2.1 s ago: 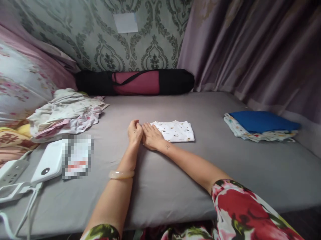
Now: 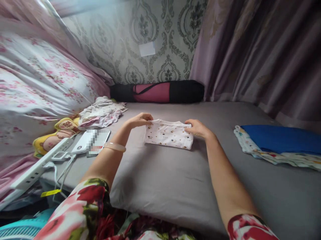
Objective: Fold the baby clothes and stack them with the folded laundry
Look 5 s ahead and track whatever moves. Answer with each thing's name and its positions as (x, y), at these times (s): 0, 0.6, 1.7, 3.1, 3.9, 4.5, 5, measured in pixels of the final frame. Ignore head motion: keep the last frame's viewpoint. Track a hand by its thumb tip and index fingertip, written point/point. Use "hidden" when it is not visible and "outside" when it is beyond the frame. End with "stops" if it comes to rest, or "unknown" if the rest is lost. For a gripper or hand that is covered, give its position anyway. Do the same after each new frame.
folded white dotted baby garment: (169, 134) (169, 122) (167, 131) (169, 131) stops
left hand: (151, 124)/(154, 123) (149, 119)/(153, 119) (159, 132)/(160, 129) (152, 132)/(155, 126) (148, 130)/(150, 126) (143, 130)/(146, 125) (141, 126)/(144, 124)
right hand: (186, 130)/(184, 124) (190, 125)/(182, 124) (175, 128)/(178, 122) (164, 130)/(167, 125) (158, 129)/(161, 124) (152, 128)/(155, 123) (148, 125)/(152, 121)

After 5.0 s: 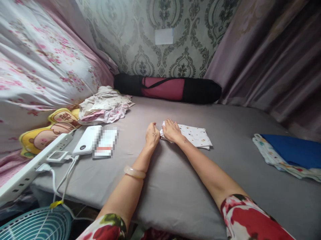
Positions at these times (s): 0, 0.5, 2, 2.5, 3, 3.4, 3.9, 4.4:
folded white dotted baby garment: (187, 135) (186, 136) (181, 135) (179, 134) (221, 137) (291, 146) (315, 148) (302, 150)
right hand: (163, 126)/(165, 121) (159, 128)/(161, 122) (204, 137)/(204, 139) (202, 137)/(202, 135) (260, 141)/(261, 137) outside outside outside

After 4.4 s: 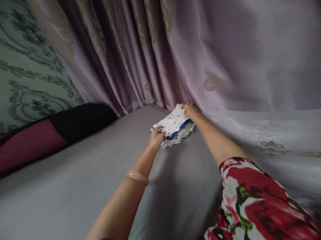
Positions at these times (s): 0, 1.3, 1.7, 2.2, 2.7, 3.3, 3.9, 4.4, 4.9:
left hand: (165, 132)/(163, 125) (70, 200)/(69, 195) (46, 221)/(47, 211) (43, 222)/(45, 212) (43, 223)/(45, 213) (40, 223)/(45, 217) outside unknown
right hand: (186, 110)/(181, 109) (167, 118)/(169, 115) (166, 122)/(168, 118) (158, 132)/(158, 126) (116, 163)/(116, 154) (48, 221)/(58, 201) (51, 218)/(59, 199) (49, 220)/(58, 199) (50, 218)/(57, 200)

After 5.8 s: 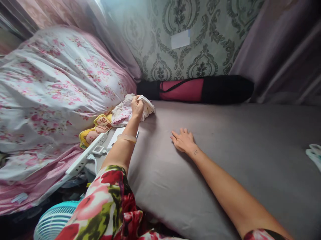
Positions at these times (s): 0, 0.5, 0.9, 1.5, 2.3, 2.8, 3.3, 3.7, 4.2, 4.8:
cream long-sleeved baby shirt: (145, 107) (144, 110) (146, 110) (145, 110) (176, 129) (178, 129) (211, 133) (224, 144) (226, 144) (218, 146)
left hand: (141, 98)/(142, 98) (139, 104)/(141, 103) (142, 105)/(144, 104) (142, 102)/(144, 101) (178, 84)/(179, 88) (186, 101)/(187, 100) (194, 115)/(194, 111) (213, 135)/(217, 130) (220, 132)/(219, 133) (226, 133)/(226, 138)
right hand: (172, 138)/(172, 133) (176, 135)/(176, 129) (171, 134)/(172, 127) (167, 151)/(167, 141) (177, 142)/(191, 119) (186, 137)/(187, 126) (251, 118)/(250, 123) (248, 133)/(249, 139) (254, 135)/(255, 142) (223, 135)/(217, 133)

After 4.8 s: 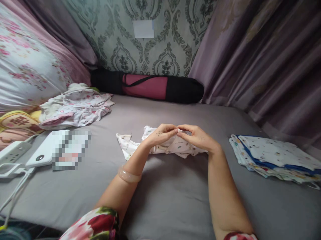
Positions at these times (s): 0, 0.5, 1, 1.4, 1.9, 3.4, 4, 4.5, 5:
cream long-sleeved baby shirt: (173, 143) (168, 140) (170, 139) (171, 137) (174, 131) (167, 122) (165, 142) (170, 113) (156, 164)
left hand: (180, 130)/(181, 135) (156, 128)/(155, 131) (160, 135)/(159, 135) (158, 127)/(154, 133) (151, 103)/(150, 107) (136, 94)/(138, 99) (146, 97)/(145, 101) (141, 81)/(141, 86) (111, 97)/(119, 93)
right hand: (178, 132)/(174, 130) (187, 124)/(187, 125) (190, 123)/(190, 124) (190, 126)/(189, 127) (201, 112)/(197, 111) (212, 117)/(206, 116) (207, 109)/(202, 111) (205, 92)/(203, 95) (225, 120)/(214, 116)

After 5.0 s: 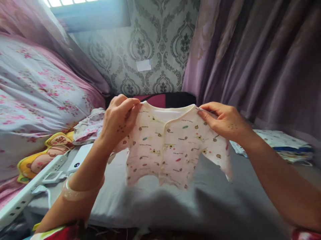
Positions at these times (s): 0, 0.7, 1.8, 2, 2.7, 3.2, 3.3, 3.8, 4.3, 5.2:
cream long-sleeved baby shirt: (166, 143) (168, 156) (167, 143) (168, 144) (169, 140) (165, 139) stops
left hand: (140, 108)/(141, 106) (155, 131)/(155, 132) (158, 125)/(158, 124) (164, 129)/(161, 126) (168, 130)/(167, 126) (181, 136)/(184, 135) (181, 136)/(184, 135) (180, 131)/(182, 130) (188, 133)/(187, 128) (189, 136)/(187, 127)
right hand: (198, 112)/(195, 112) (181, 133)/(182, 133) (176, 125)/(176, 124) (171, 129)/(175, 124) (197, 126)/(196, 128) (203, 143)/(205, 145) (204, 143)/(204, 143) (209, 135)/(208, 131) (213, 134)/(208, 133) (190, 134)/(190, 130)

